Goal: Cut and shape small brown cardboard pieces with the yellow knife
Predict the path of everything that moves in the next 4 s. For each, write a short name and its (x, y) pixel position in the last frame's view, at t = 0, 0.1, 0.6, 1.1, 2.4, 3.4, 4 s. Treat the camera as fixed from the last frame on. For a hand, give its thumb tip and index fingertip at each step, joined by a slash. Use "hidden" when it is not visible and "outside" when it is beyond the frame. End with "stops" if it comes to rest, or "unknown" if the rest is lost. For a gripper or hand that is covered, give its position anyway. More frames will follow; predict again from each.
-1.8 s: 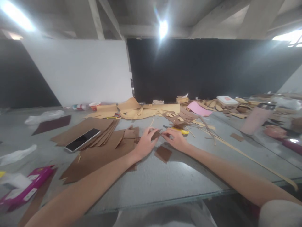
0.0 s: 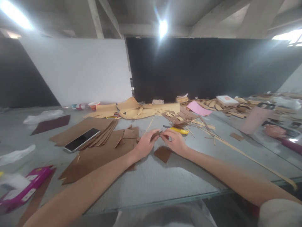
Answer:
small brown cardboard square: (163, 154) (163, 154) (163, 154) (163, 154) (163, 154) (162, 154) (162, 143)
left hand: (158, 136)/(160, 131) (158, 136)/(160, 131) (157, 134)/(156, 129) (157, 135)/(157, 130) (157, 137)/(159, 131) (157, 140)/(163, 137) (160, 137)/(161, 137)
right hand: (162, 136)/(160, 137) (162, 135)/(160, 136) (161, 135)/(158, 135) (160, 136)/(158, 136) (160, 136)/(160, 138) (162, 156)/(162, 148) (163, 136)/(163, 130)

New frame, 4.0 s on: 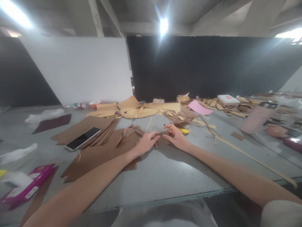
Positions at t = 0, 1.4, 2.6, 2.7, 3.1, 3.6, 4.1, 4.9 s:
left hand: (161, 136)/(162, 136) (161, 138)/(163, 140) (163, 142)/(161, 141) (163, 142)/(161, 142) (161, 141)/(159, 144) (161, 139)/(158, 144) stops
right hand: (163, 135)/(164, 130) (162, 137)/(162, 135) (163, 138)/(161, 134) (163, 138)/(161, 133) (162, 137)/(162, 133) (163, 135)/(163, 132) (163, 135)/(163, 133) (162, 135)/(165, 142)

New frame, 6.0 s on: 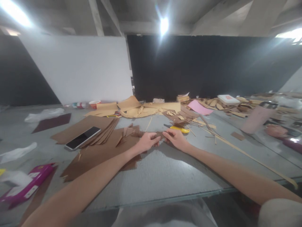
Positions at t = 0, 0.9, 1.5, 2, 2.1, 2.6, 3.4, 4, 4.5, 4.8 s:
ridged brown cardboard strip: (157, 135) (158, 134) (156, 134) (158, 133) (158, 133) (158, 134) (159, 132) (141, 130) stops
left hand: (162, 138)/(158, 144) (162, 139)/(159, 144) (162, 136)/(158, 142) (161, 136)/(157, 142) (161, 137)/(157, 143) (161, 137)/(158, 143) (156, 137)/(158, 139) (155, 139)/(161, 135) (156, 143)/(166, 142) (154, 144)/(164, 142)
right hand: (163, 133)/(167, 141) (160, 138)/(164, 142) (162, 133)/(164, 140) (163, 133)/(165, 139) (161, 136)/(164, 139) (160, 137)/(163, 140) (164, 131)/(169, 137) (164, 138)/(167, 141) (164, 137)/(163, 134) (164, 138)/(163, 135)

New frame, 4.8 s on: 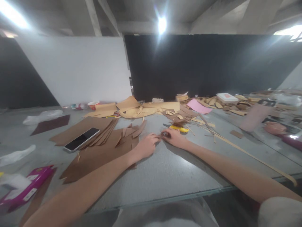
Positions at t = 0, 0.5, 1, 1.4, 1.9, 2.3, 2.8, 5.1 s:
right hand: (163, 137)/(162, 135) (163, 138)/(162, 135) (163, 138)/(164, 136) (165, 137)/(163, 138) (167, 138)/(163, 141) stops

